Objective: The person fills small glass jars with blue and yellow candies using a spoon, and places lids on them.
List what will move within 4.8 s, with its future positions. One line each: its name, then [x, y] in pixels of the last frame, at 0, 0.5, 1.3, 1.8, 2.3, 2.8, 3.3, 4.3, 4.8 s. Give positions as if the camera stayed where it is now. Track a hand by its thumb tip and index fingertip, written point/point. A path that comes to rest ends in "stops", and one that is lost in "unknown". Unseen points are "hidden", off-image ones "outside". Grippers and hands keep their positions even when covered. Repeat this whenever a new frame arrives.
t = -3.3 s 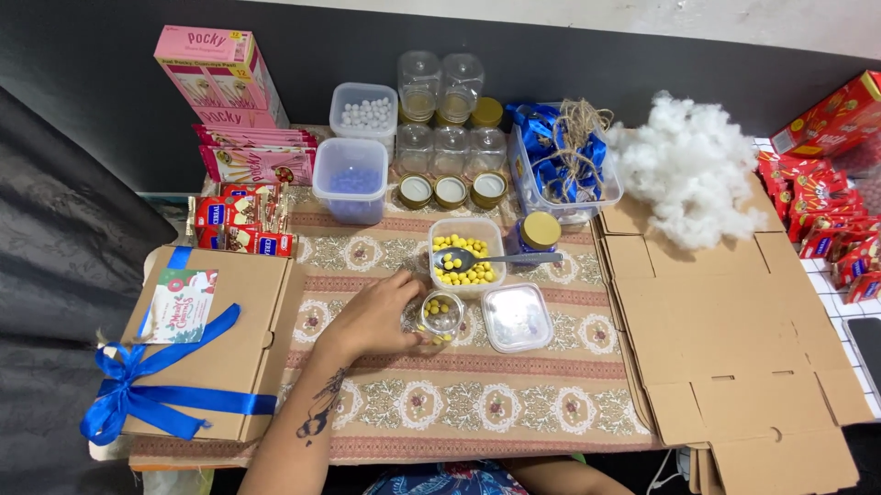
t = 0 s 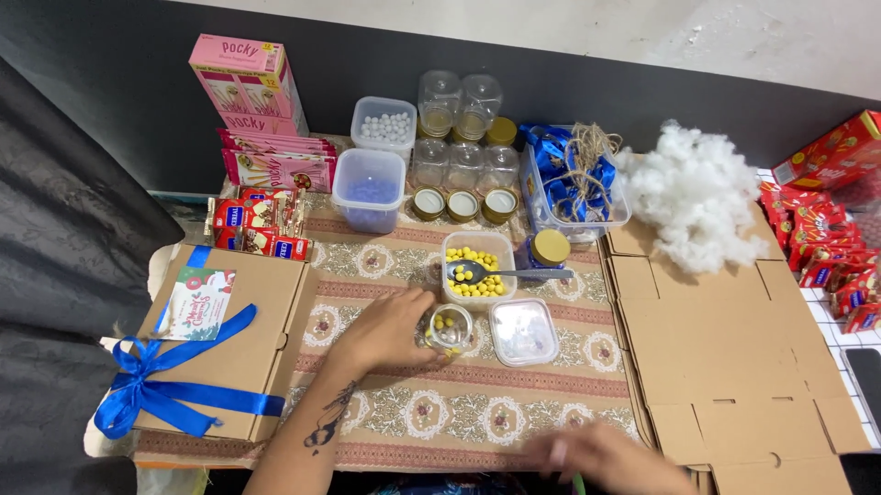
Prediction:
small glass jar with yellow candies: [447, 329] [434, 321] [428, 298] stops
metal spoon: [507, 272] [507, 272] [507, 272] [517, 288] [523, 263] [533, 255] [542, 262] [539, 254] [524, 252]
clear square plastic lid: [523, 333] [523, 333] [533, 339] [560, 325] stops
left hand: [443, 363]/[431, 318] [429, 354]/[429, 303] [436, 327]/[420, 274] [435, 324]/[427, 272] [441, 323]/[431, 277] stops
right hand: [546, 453]/[523, 449] [502, 307]/[501, 292] [524, 345]/[531, 325] [552, 304]/[549, 278] [562, 237]/[554, 225] [587, 256]/[573, 253] [583, 280]/[568, 286] [595, 263]/[578, 269] [563, 299]/[545, 295]

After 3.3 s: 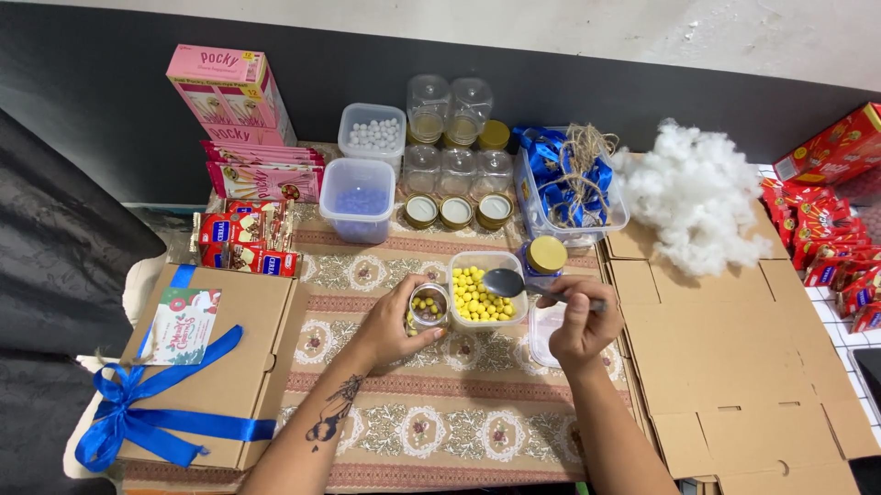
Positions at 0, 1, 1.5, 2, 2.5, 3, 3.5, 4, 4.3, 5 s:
metal spoon: [537, 292] [534, 279] [515, 284] [526, 282] [540, 273] [507, 290] [528, 288] [524, 274] [538, 272] [493, 296]
right hand: [582, 295]/[567, 300] [594, 274]/[577, 280] [561, 315]/[543, 310] [550, 287]/[533, 299] [595, 272]/[574, 280] [548, 320]/[534, 318] [559, 295]/[544, 294] [579, 275]/[556, 275] [599, 274]/[576, 274] [548, 326]/[527, 322]

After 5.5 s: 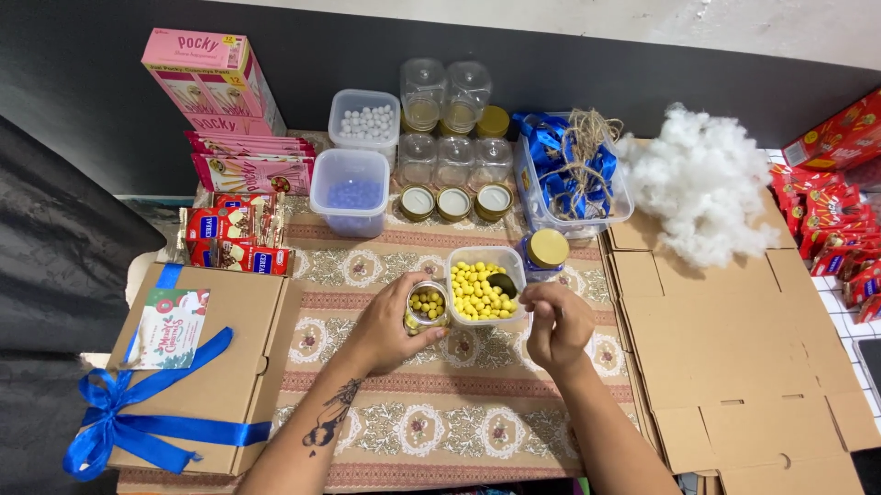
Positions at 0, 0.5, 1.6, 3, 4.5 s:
metal spoon: [520, 294] [536, 279] [516, 294] [492, 298] [496, 303]
right hand: [540, 303]/[524, 297] [587, 262]/[566, 264] [572, 324]/[551, 317] [541, 336]/[522, 330] [545, 357]/[527, 341]

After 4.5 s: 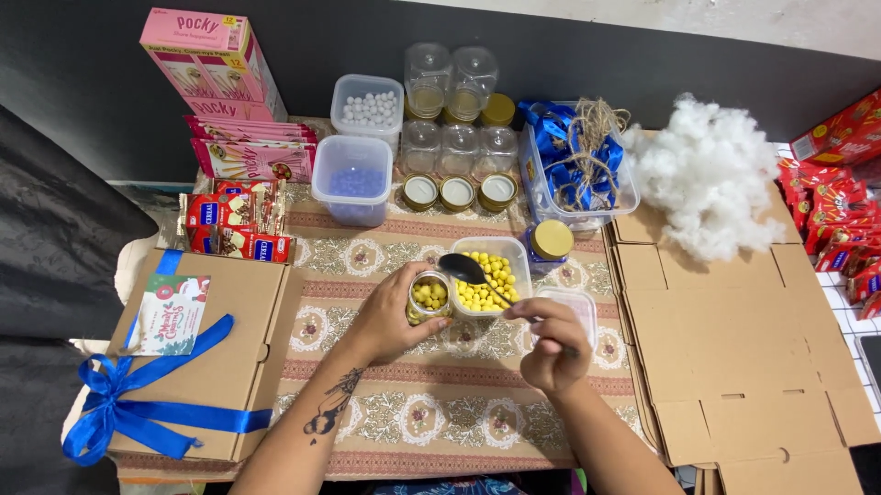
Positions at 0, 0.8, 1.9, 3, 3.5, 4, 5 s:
metal spoon: [501, 294] [524, 280] [492, 301] [529, 288] [545, 286] [506, 291] [528, 279]
right hand: [550, 348]/[532, 333] [570, 272]/[547, 282] [531, 362]/[522, 343] [593, 277]/[569, 285] [610, 297]/[586, 294] [558, 346]/[534, 332] [586, 281]/[566, 284]

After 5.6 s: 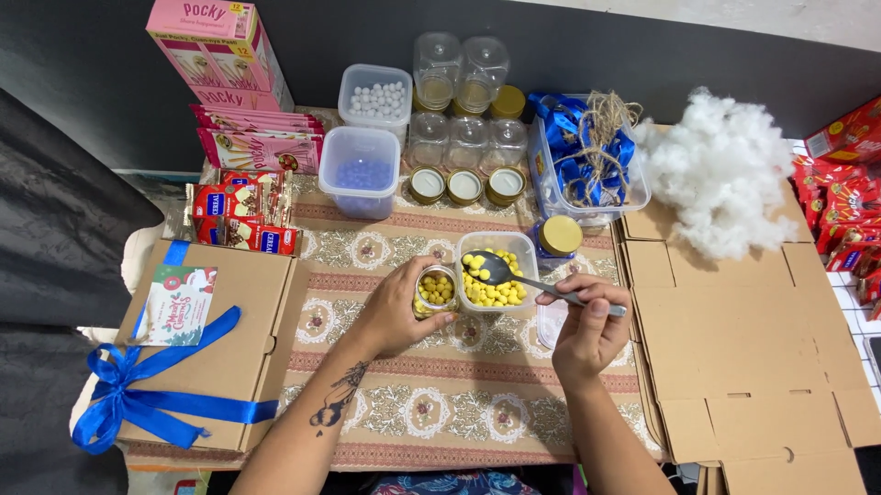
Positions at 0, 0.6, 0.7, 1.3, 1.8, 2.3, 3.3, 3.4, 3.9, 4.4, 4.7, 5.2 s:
metal spoon: [541, 286] [541, 283] [541, 283] [555, 280] [555, 286] [502, 292] [529, 286] [531, 293] [557, 279] [517, 291] [504, 293] [539, 289]
right hand: [608, 301]/[586, 299] [585, 320]/[562, 306] [587, 304]/[564, 297] [622, 274]/[595, 275] [624, 298]/[597, 287] [554, 338]/[536, 317] [573, 295]/[550, 299] [579, 295]/[553, 300] [628, 288]/[602, 286] [573, 328]/[551, 317] [554, 338]/[535, 324] [571, 303]/[558, 303]

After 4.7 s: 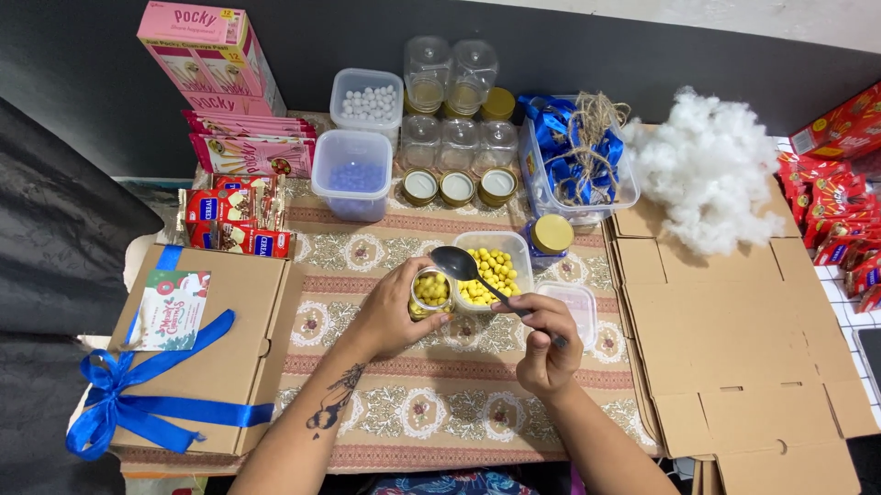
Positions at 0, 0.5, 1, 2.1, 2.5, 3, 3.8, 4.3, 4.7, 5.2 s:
metal spoon: [496, 292] [530, 288] [506, 285] [512, 289] [531, 281] [525, 296] [538, 280] [509, 281] [513, 274] [535, 286]
right hand: [545, 334]/[527, 322] [562, 300]/[550, 300] [537, 295]/[525, 301] [566, 323]/[546, 312] [591, 328]/[562, 314] [586, 297]/[554, 299] [608, 304]/[585, 294] [570, 335]/[545, 321] [561, 282]/[535, 286] [599, 277]/[572, 281]

